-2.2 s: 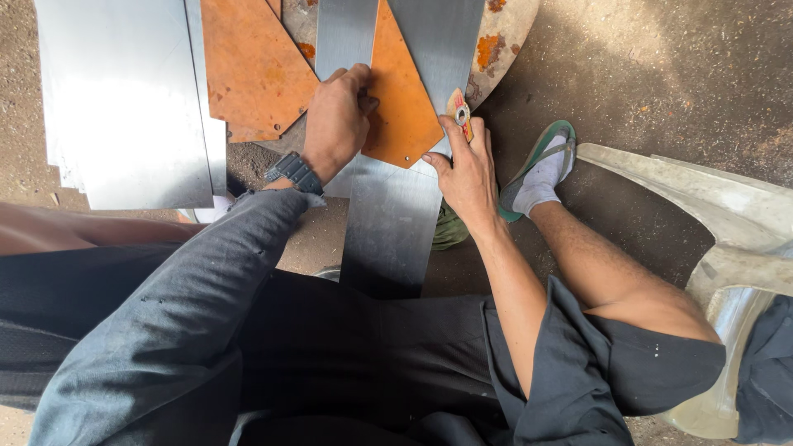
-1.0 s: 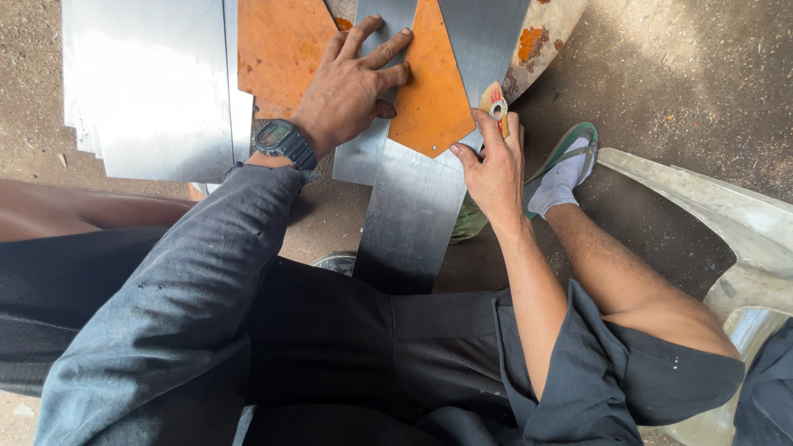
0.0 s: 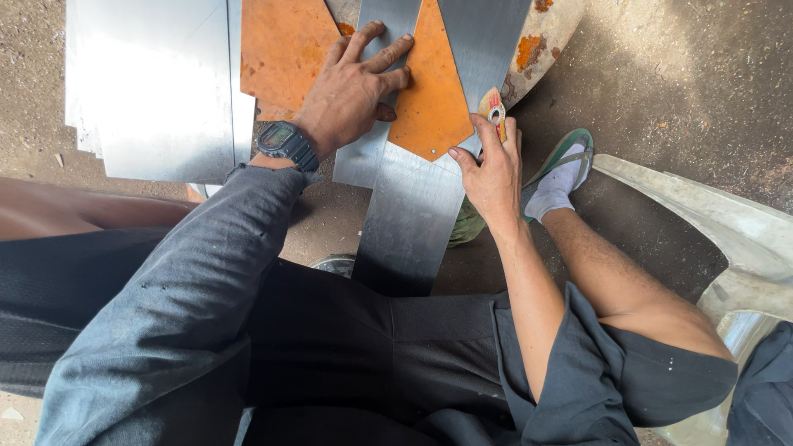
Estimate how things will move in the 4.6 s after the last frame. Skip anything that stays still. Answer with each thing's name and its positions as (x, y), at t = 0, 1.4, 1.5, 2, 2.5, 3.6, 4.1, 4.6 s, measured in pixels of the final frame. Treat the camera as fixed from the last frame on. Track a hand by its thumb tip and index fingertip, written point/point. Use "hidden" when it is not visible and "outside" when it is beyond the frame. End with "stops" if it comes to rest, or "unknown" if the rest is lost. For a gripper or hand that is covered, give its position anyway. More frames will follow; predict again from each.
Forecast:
yellow and red scribing cutter: (494, 114) (442, 164) (423, 169) (404, 161) (401, 157) (478, 147) (477, 149) (498, 131)
left hand: (388, 114)/(404, 82) (393, 118)/(428, 84) (395, 111)/(418, 87) (397, 109)/(411, 90) (392, 112)/(413, 89) (403, 108)/(407, 98) (400, 112)/(411, 98) (395, 113)/(413, 98)
right hand: (449, 152)/(471, 116) (445, 168)/(451, 156) (433, 179)/(436, 175) (418, 174)/(415, 164) (423, 178)/(415, 163) (462, 150)/(484, 145) (466, 153)/(486, 146) (483, 145)/(499, 136)

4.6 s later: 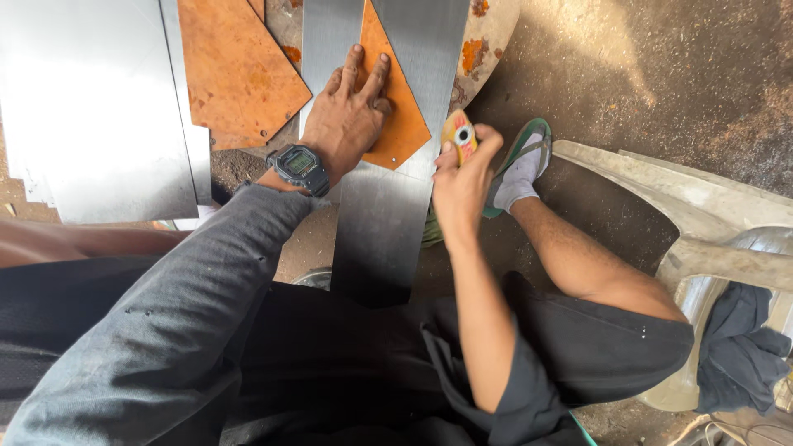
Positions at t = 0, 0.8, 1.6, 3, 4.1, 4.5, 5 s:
narrow orange kite-shaped template: (393, 102) (371, 79) (376, 76) (361, 123) (440, 121) (420, 71) (283, 61)
long sheet metal strip: (393, 116) (393, 116) (393, 116) (398, 109) (398, 106) (396, 103) (420, 105)
yellow and red scribing cutter: (461, 134) (408, 62) (397, 1) hidden (470, 155) (478, 166) (479, 159)
left hand: (358, 125)/(374, 107) (361, 116)/(372, 100) (356, 114)/(374, 99) (331, 154)/(319, 123) (415, 80)/(425, 56) (377, 22)/outside outside
right hand: (448, 148)/(463, 139) (408, 73)/(418, 68) (397, 17)/(412, 7) (422, 213)/(419, 215) (448, 173)/(446, 166) (458, 169)/(450, 182) (451, 174)/(443, 171)

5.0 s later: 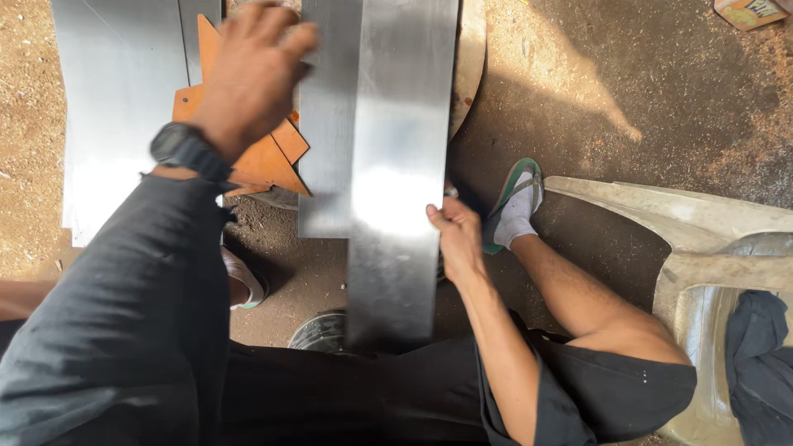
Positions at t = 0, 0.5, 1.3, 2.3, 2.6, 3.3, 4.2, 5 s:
narrow orange kite-shaped template: (245, 146) (245, 146) (245, 146) (209, 106) (217, 109) (301, 169) (301, 169) (285, 149)
wide orange kite-shaped template: (238, 99) (238, 99) (238, 99) (238, 99) (238, 99) (238, 101) (280, 74) (365, 162)
long sheet metal strip: (400, 149) (450, 93) (385, 115) (383, 118) (387, 117) (384, 124) stops
yellow and red scribing cutter: (451, 192) (573, 76) hidden hidden hidden hidden (450, 170) (433, 163)
left hand: (306, 69)/(310, 46) outside (350, 138)/(351, 143) (277, 155)/(292, 147) (286, 163)/(304, 154) (246, 109)/(275, 84) (225, 32)/(231, 26) (285, 155)/(318, 127)
right hand: (427, 207)/(420, 205) (550, 115)/(560, 107) (404, 254)/(405, 241) (403, 259)/(401, 257) (402, 261)/(402, 257) (404, 260)/(408, 259) (421, 198)/(423, 174) (400, 209)/(413, 169)

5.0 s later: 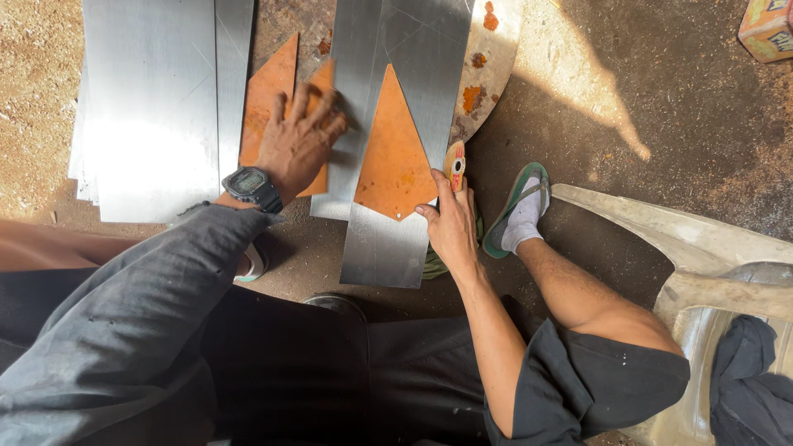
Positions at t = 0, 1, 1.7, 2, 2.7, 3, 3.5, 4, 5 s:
narrow orange kite-shaped template: (310, 134) (258, 126) stops
wide orange kite-shaped template: (394, 155) (395, 140) (396, 136) stops
yellow and red scribing cutter: (456, 165) (461, 152) stops
left hand: (310, 139)/(345, 115) (362, 178)/(376, 130) stops
right hand: (417, 207)/(436, 168) (424, 194)/(439, 163) stops

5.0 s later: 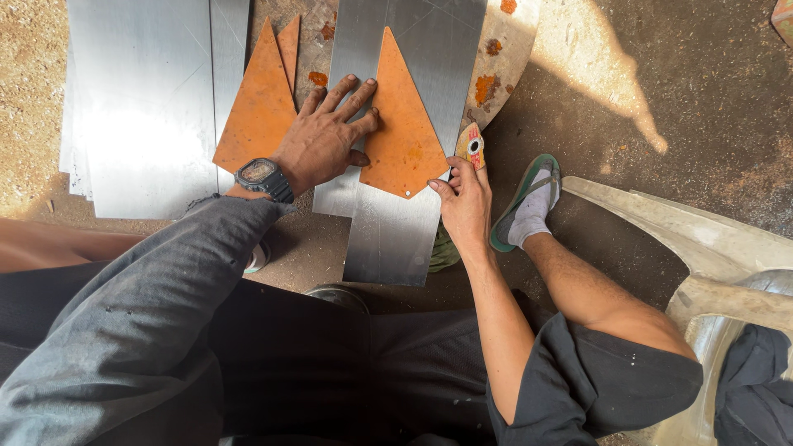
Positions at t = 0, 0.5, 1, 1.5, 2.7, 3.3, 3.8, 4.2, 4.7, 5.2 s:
yellow and red scribing cutter: (473, 145) (472, 146) (467, 146) (396, 203) (365, 194) (354, 190) (460, 196) (453, 178) (420, 205) (428, 196)
left hand: (365, 166)/(376, 124) (376, 166)/(376, 125) (369, 174)/(390, 124) (360, 153)/(379, 130) (362, 148)/(370, 133) (355, 157)/(377, 133) (353, 152)/(378, 135) stops
right hand: (429, 185)/(447, 161) (430, 186)/(448, 162) (439, 174)/(447, 153) (409, 215)/(414, 212) (392, 212)/(385, 209) (372, 200)/(366, 195) (451, 206)/(465, 187) (443, 180)/(462, 166) (412, 205)/(428, 189) (418, 198)/(433, 184)

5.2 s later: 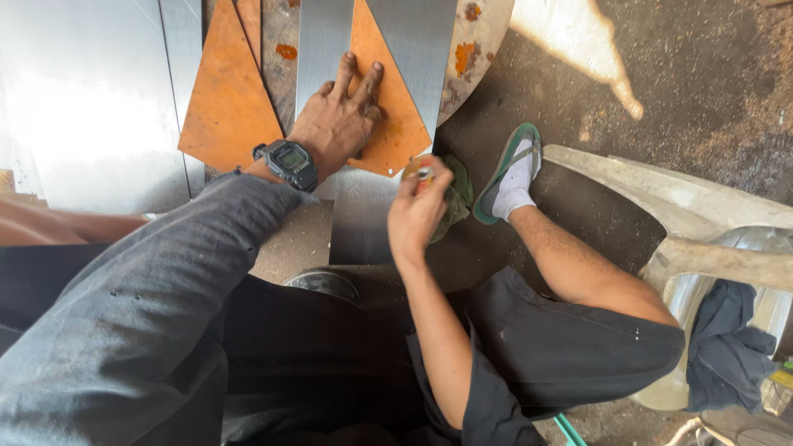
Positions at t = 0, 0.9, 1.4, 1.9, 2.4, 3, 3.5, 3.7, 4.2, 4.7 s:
narrow orange kite-shaped template: (227, 99) (227, 99) (227, 99) (227, 99) (237, 78) (240, 113) (417, 150) (418, 162) (426, 152) (427, 148)
wide orange kite-shaped template: (382, 102) (368, 96) (330, 120) (332, 126) outside outside stops
long sheet metal strip: (394, 89) (393, 65) (401, 19) (401, 22) (400, 28) (409, 43) (415, 49) (420, 59) stops
yellow and red scribing cutter: (421, 172) (429, 204) (441, 156) (440, 160) (439, 165) (445, 169) (460, 181) (465, 182) stops
left hand: (347, 128)/(371, 106) (326, 130)/(343, 70) (303, 149)/(309, 114) (304, 142)/(299, 96) (236, 11)/outside (241, 86)/(233, 65) (394, 139)/(409, 112) (385, 181)/(414, 143) (384, 189)/(399, 148) (387, 189)/(397, 152)
right hand: (411, 174)/(426, 160) (415, 218)/(407, 222) (426, 167)/(419, 172) (425, 173)/(418, 176) (424, 179)/(417, 183) (431, 182)/(422, 183) (437, 191)/(436, 180) (429, 201)/(443, 181) (431, 205)/(445, 173) (435, 199)/(444, 181)

